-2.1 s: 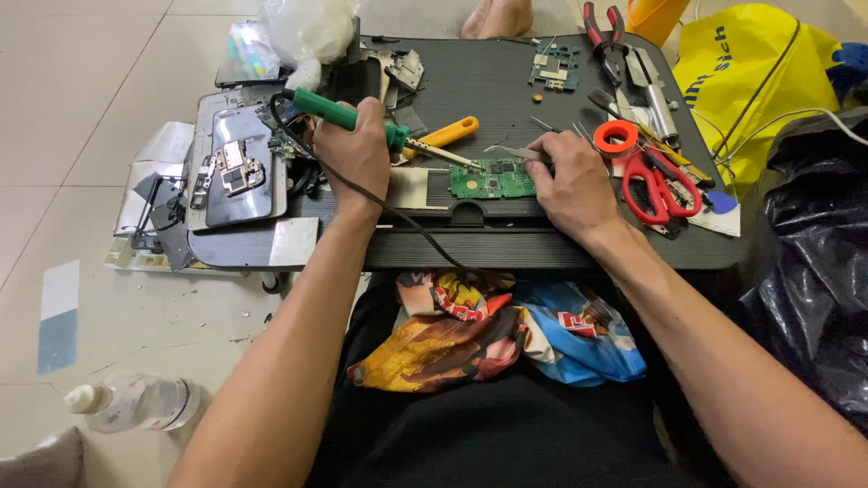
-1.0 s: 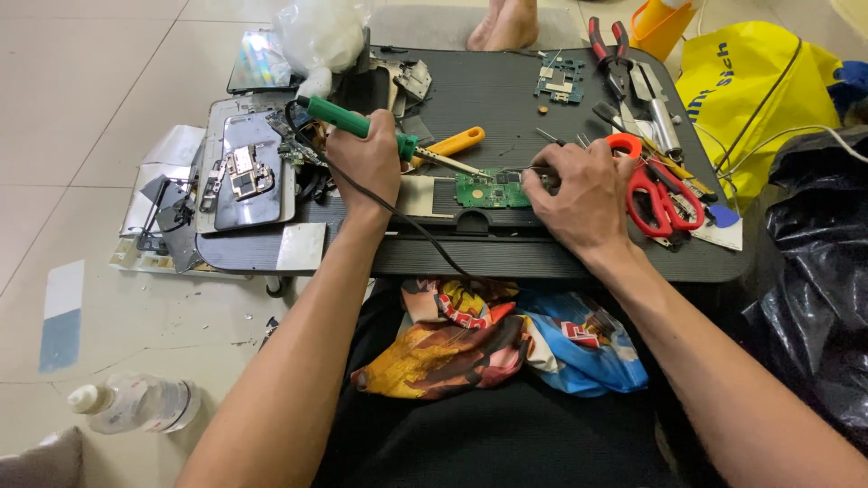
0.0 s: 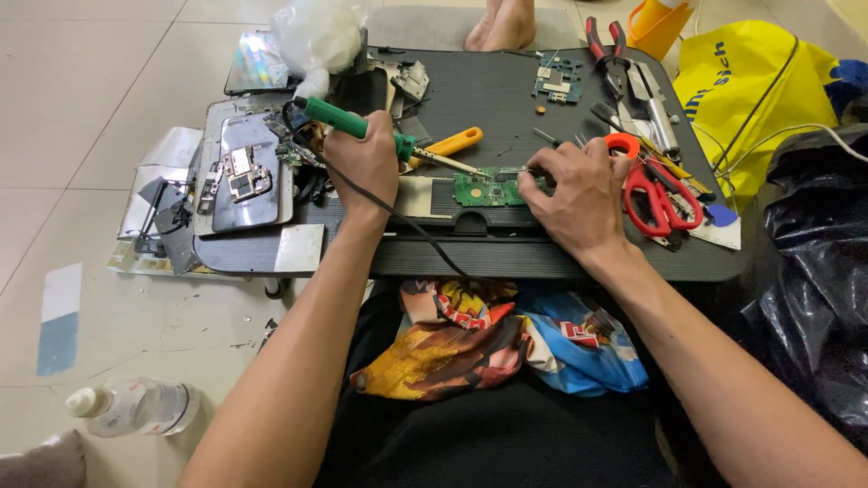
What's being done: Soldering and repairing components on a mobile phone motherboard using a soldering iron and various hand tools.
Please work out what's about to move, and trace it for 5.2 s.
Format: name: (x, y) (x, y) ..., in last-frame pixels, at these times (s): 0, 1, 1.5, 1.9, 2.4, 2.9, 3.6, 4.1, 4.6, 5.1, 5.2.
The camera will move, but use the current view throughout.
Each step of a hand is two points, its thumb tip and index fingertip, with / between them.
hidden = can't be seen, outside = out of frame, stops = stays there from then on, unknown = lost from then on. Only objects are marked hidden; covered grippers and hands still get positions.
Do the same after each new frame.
right hand: (526, 172)/(534, 171) (523, 173)/(532, 173) (527, 171)/(533, 173) (526, 174)/(533, 174) (526, 174)/(533, 174) (528, 175)/(536, 172) (520, 170)/(528, 157) stops

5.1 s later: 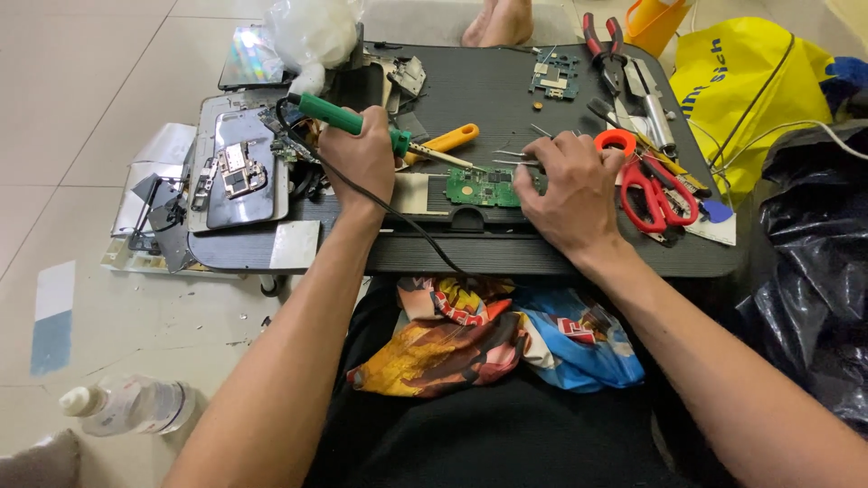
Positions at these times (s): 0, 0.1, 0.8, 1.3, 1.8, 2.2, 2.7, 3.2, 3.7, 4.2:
green-handled soldering iron: (384, 134) (384, 134) (385, 135) (384, 135) (381, 135) (383, 134) (388, 114) (388, 123) stops
left hand: (367, 115)/(374, 137) (368, 116)/(377, 137) (367, 115)/(376, 136) (368, 116)/(376, 139) (362, 115)/(369, 136) (374, 110)/(374, 134) (398, 80)/(404, 123) (398, 106)/(393, 127) (395, 108)/(390, 122) (391, 109)/(388, 126)
right hand: (519, 164)/(528, 153) (519, 167)/(527, 158) (516, 166)/(526, 172) (519, 166)/(528, 171) (519, 165)/(528, 170) (516, 165)/(526, 171) (512, 166)/(527, 170) stops

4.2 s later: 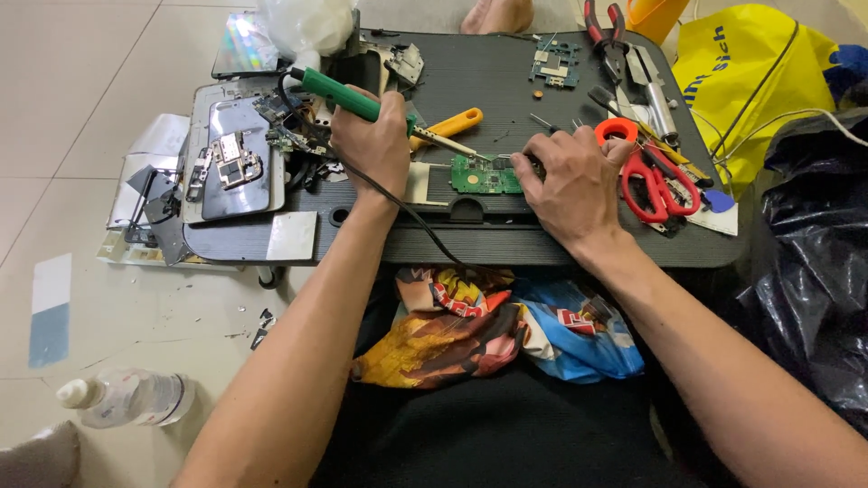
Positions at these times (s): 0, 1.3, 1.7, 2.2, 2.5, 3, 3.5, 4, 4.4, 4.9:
left hand: (388, 99)/(386, 117) (388, 80)/(384, 115) (388, 92)/(383, 117) (390, 101)/(388, 122) stops
right hand: (516, 152)/(531, 158) (515, 156)/(532, 153) (512, 159)/(530, 150) (515, 162)/(531, 152) (513, 162)/(531, 151) (513, 161)/(530, 153) (515, 159)/(531, 153) (503, 164)/(527, 165) (507, 160)/(527, 157) (511, 159)/(531, 161)

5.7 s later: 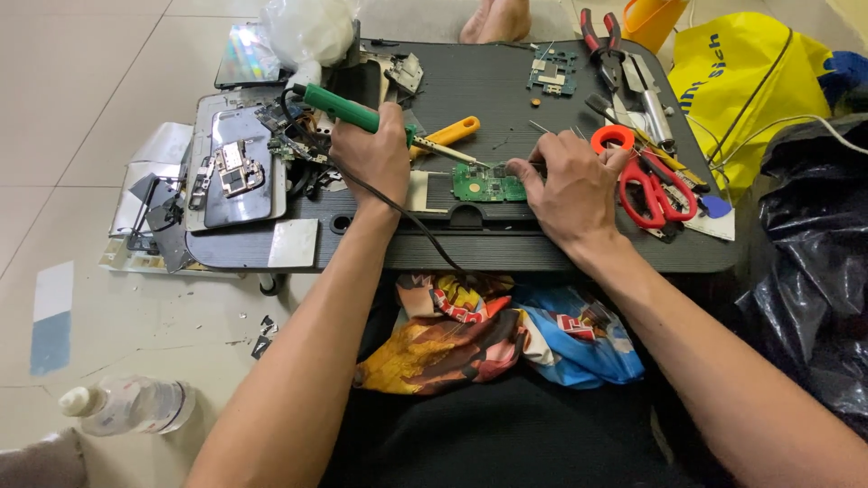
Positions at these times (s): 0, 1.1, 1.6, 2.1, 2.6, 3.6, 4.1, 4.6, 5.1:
green-handled soldering iron: (388, 127) (405, 169) (411, 189) (414, 187) stops
curved metal tweezers: (523, 164) (529, 141) (549, 130) (541, 137) (527, 130) stops
green phone motherboard: (492, 183) (504, 170) (506, 175) (506, 175) (506, 170) stops
left hand: (388, 111)/(387, 130) (435, 151)/(414, 151) (440, 166)/(422, 175) (449, 165)/(426, 174) (452, 164)/(427, 173) stops
right hand: (512, 157)/(534, 164) (513, 178)/(521, 135) (555, 144)/(553, 116) (537, 154)/(556, 131) (484, 185)/(510, 141) stops

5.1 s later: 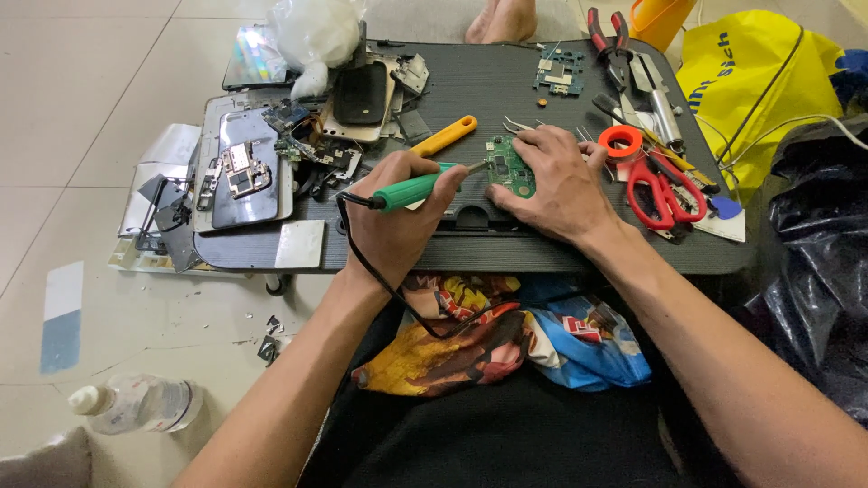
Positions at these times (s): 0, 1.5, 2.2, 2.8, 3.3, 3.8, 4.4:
green-handled soldering iron: (422, 186) (428, 204) (427, 214) (431, 225) (428, 213) (460, 161) (458, 129)
left hand: (458, 162)/(434, 169) (465, 186)/(443, 186) (467, 200)/(440, 200) (466, 208)/(440, 211) (462, 201)/(441, 195) (471, 168)/(475, 159) (450, 157)/(485, 129)
right hand: (488, 187)/(515, 145) (512, 180)/(512, 159) (512, 184)/(510, 153) (512, 187)/(511, 158) (515, 187)/(510, 154) (545, 151)/(545, 138) (542, 144)/(551, 128)

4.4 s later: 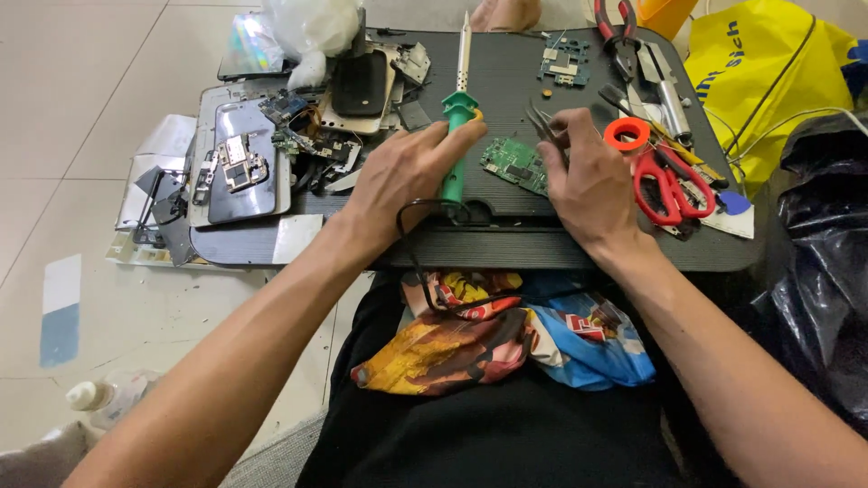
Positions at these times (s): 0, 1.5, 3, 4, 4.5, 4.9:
green-handled soldering iron: (458, 125) (416, 131) (417, 139) (419, 125) (429, 132) (436, 133)
curved metal tweezers: (548, 130) (544, 143) (530, 135) (498, 134) (523, 117) (514, 115)
yellow-handled knife: (454, 127) (454, 127) (444, 146) (453, 143) (473, 118) (462, 123)
left hand: (451, 153)/(486, 124) (419, 153)/(400, 139) (423, 154)/(396, 155) (421, 160)/(403, 148) (428, 167)/(412, 158) (435, 162)/(419, 152)
right hand: (544, 140)/(553, 124) (544, 152)/(547, 137) (515, 134)/(530, 143) (488, 144)/(497, 142) (510, 127)/(529, 138) (494, 140)/(516, 137)

